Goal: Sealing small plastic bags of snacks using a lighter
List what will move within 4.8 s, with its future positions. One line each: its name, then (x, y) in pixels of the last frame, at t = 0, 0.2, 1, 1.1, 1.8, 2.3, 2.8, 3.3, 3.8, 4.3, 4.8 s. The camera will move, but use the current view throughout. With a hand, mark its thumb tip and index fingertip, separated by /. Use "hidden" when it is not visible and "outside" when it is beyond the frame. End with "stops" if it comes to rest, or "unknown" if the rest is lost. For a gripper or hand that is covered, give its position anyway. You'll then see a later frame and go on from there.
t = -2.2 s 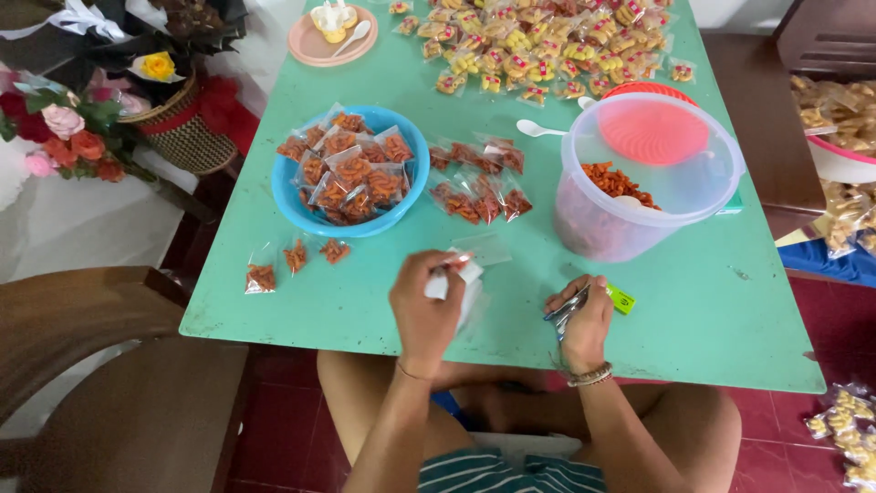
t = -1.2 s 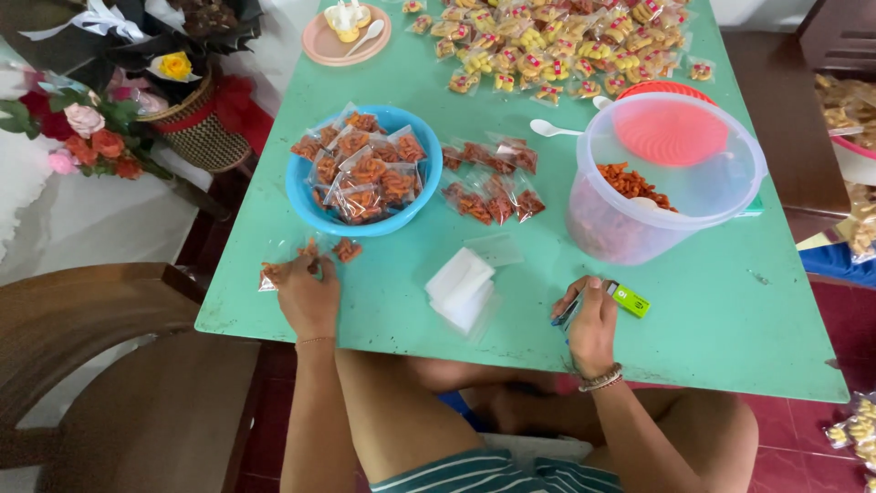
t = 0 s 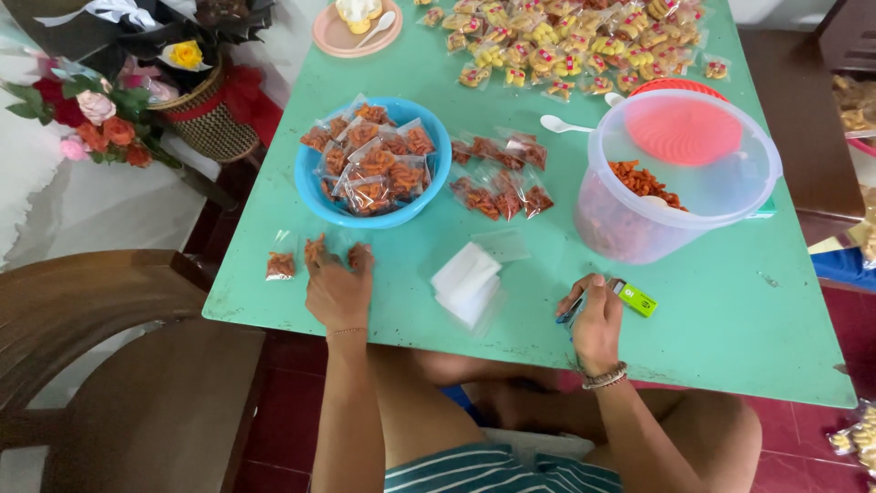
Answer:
small clear bag of orange snacks: (360, 255) (359, 254) (499, 296) (527, 297) (531, 298) (535, 303) (532, 305) (537, 302) stops
left hand: (363, 248)/(334, 255) (369, 251)/(334, 257) (523, 302)/(510, 276) (547, 306)/(536, 278) (536, 292)/(534, 290) (544, 306)/(539, 286) (539, 311)/(541, 290) (536, 296)/(531, 277) (534, 295)/(528, 279) (535, 294)/(531, 274) (528, 292)/(528, 283)
right hand: (604, 275)/(571, 301) (603, 275)/(570, 301) (554, 296)/(546, 294) (554, 297)/(552, 290) (553, 298)/(551, 291) (557, 296)/(556, 296) (549, 302)/(548, 296) (558, 297)/(554, 293) stops

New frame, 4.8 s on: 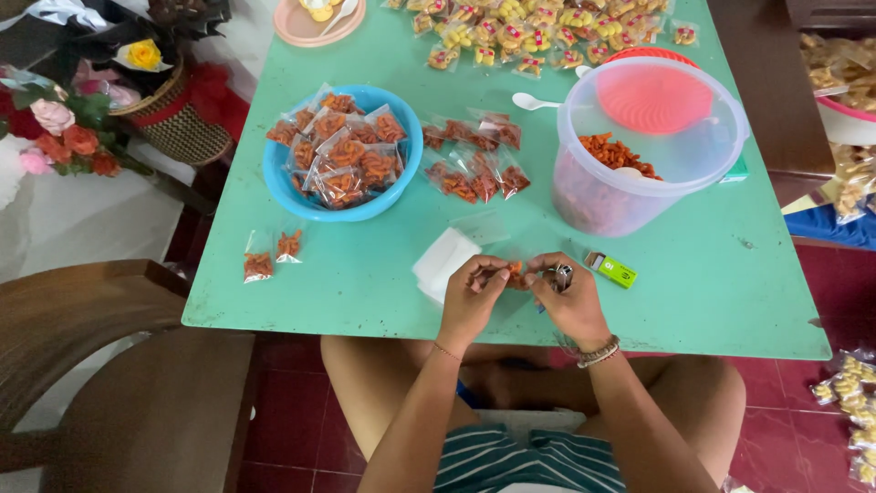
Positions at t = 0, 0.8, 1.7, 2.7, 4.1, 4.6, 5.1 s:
right hand: (529, 276)/(527, 267) (536, 273)/(532, 267) (540, 276)/(546, 272) (539, 271)/(536, 254) (541, 276)/(536, 269) (534, 272)/(532, 265) (541, 271)/(536, 260)

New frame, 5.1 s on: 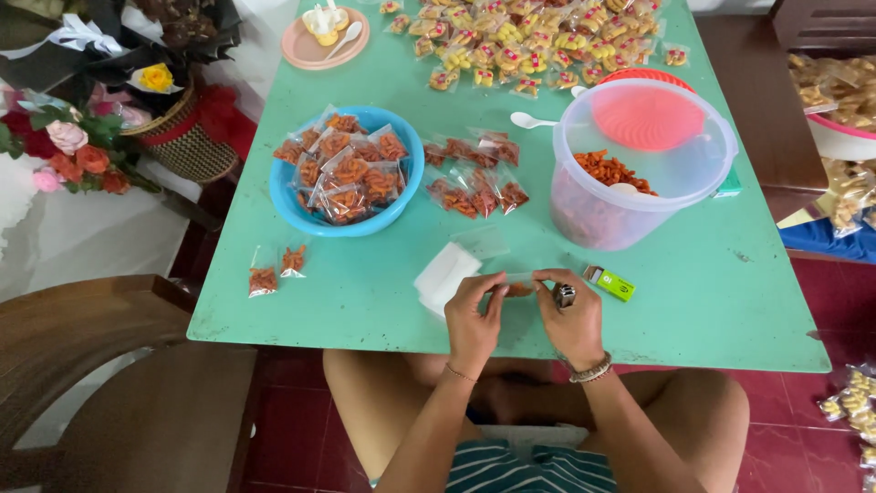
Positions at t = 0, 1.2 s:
metal and blue stapler: (563, 296) (544, 306)
right hand: (539, 282)/(534, 272) (525, 293)/(519, 284)

